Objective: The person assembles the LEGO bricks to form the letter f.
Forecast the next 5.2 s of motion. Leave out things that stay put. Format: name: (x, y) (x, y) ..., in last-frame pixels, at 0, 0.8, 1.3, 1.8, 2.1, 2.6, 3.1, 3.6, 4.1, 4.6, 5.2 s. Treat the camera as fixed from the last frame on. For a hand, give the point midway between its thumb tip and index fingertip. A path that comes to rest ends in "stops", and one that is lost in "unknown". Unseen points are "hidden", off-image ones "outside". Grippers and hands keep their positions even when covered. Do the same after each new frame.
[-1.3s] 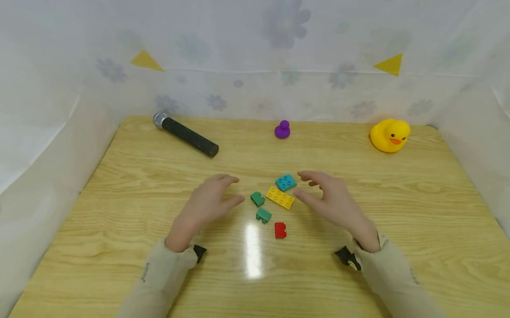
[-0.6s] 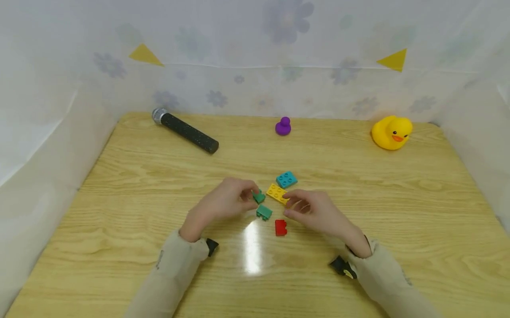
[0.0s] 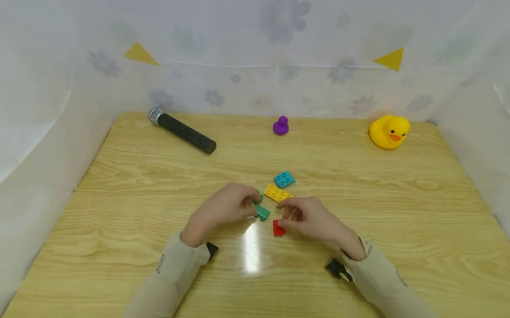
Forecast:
small red LEGO brick: (278, 228) (279, 227) (279, 224) (280, 222) (281, 221) (281, 217) (283, 211) (283, 209) (281, 205) stops
left hand: (260, 207) (262, 218) (263, 215) (265, 216) (266, 214) (267, 218) (266, 218) (271, 215) (273, 212) (275, 206) (276, 205)
right hand: (280, 217) (279, 230) (280, 229) (281, 227) (282, 225) (283, 222) (283, 213) (283, 211) (284, 206) stops

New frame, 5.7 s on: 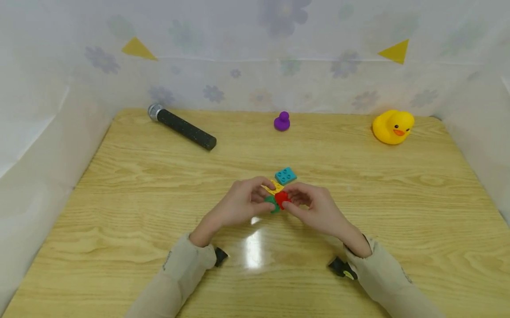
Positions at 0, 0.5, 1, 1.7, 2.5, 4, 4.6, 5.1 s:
small green LEGO brick: (273, 204) (273, 204) (274, 204) (275, 206) (275, 207) (272, 220) (271, 220) hidden
small red LEGO brick: (282, 200) (282, 199) (283, 199) (284, 201) (285, 204) (275, 214) stops
left hand: (277, 200) (277, 200) (277, 199) (276, 199) (277, 203) (271, 219) (271, 214) (275, 220)
right hand: (284, 200) (285, 202) (286, 200) (286, 201) (287, 205) (279, 217) (276, 220) (285, 200)

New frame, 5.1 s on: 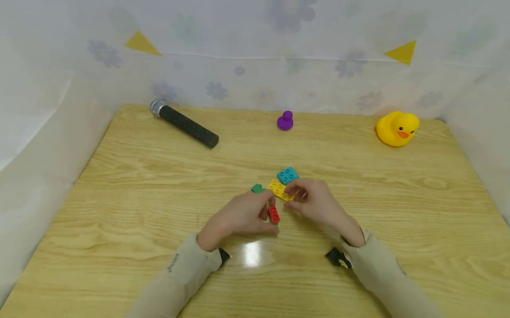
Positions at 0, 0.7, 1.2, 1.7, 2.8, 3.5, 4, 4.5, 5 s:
long yellow LEGO plate: (280, 190) (282, 194) (285, 199) (290, 190) (275, 207) stops
left hand: (277, 220) (274, 215) stops
right hand: (288, 200) (288, 203) (291, 201) (294, 194) (279, 210) stops

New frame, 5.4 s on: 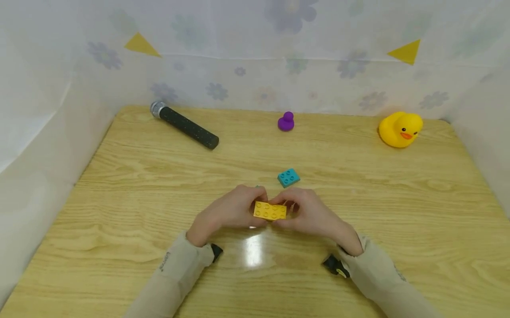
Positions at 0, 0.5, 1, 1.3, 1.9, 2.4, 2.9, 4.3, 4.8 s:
long yellow LEGO plate: (270, 211) (267, 213) (266, 214) (264, 214) (272, 204) (273, 202) (273, 204) (277, 202) (277, 202)
small green LEGO brick: (259, 189) (259, 189) (259, 189) (262, 192) (285, 180) (286, 183) (276, 194) (273, 199) (273, 198)
left hand: (268, 216) (265, 216) (264, 216) (263, 217) (270, 209) (272, 206) stops
right hand: (274, 214) (270, 193) (262, 191) (263, 193) (285, 183) (286, 186) (276, 194) (272, 201) (272, 202)

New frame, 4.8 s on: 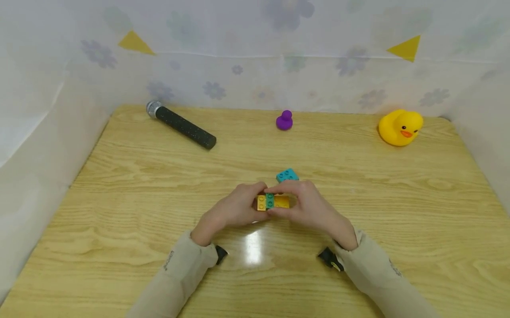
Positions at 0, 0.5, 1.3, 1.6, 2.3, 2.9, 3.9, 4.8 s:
long yellow LEGO plate: (276, 203) (275, 203) (274, 203) (274, 204) (274, 204) (274, 205) (262, 204) (262, 203)
turquoise LEGO brick: (288, 176) (288, 176) (286, 180) (286, 179) (290, 187) (282, 177) (276, 199) (276, 199)
right hand: (270, 203) (268, 203) (287, 178) (290, 176) (289, 188) (286, 179) (276, 199) (277, 201)

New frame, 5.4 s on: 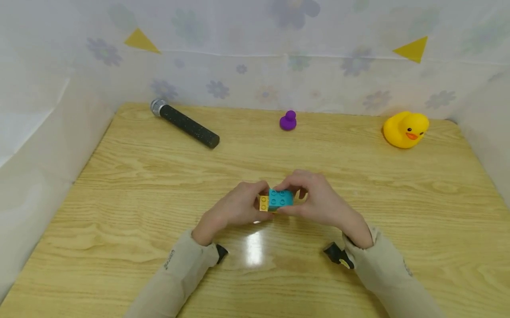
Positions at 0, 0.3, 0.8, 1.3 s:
long yellow LEGO plate: (265, 203) (265, 201) (267, 195) (265, 192)
turquoise LEGO brick: (280, 198) (281, 195) (283, 190) (279, 185)
left hand: (274, 208) (274, 205) (274, 198) (270, 193)
right hand: (279, 202) (280, 199) (281, 195) (287, 191)

